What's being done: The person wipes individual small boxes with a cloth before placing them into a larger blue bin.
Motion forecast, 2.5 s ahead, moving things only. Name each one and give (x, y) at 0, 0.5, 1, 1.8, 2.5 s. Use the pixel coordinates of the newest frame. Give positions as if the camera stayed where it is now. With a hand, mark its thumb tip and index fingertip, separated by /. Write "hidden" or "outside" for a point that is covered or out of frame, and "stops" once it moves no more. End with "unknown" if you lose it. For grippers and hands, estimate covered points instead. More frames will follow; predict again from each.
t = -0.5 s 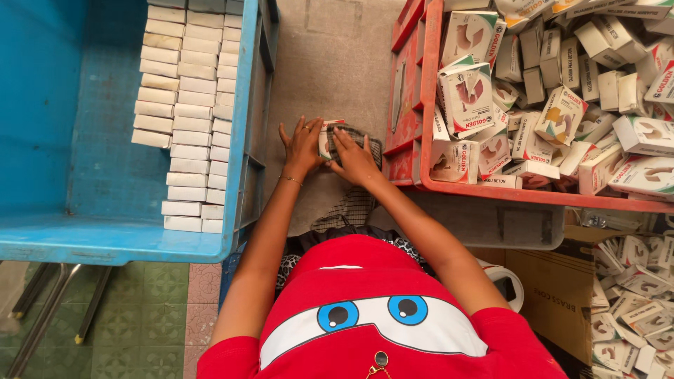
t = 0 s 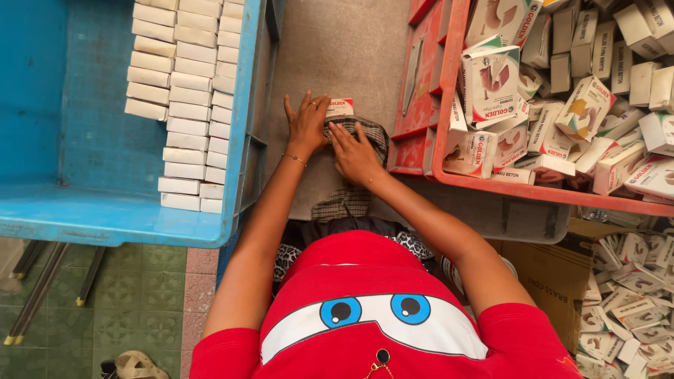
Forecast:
right hand: (337, 159)/(329, 131) (332, 150)/(339, 110) (329, 176)/(328, 133) (337, 151)/(342, 114) (330, 164)/(335, 120)

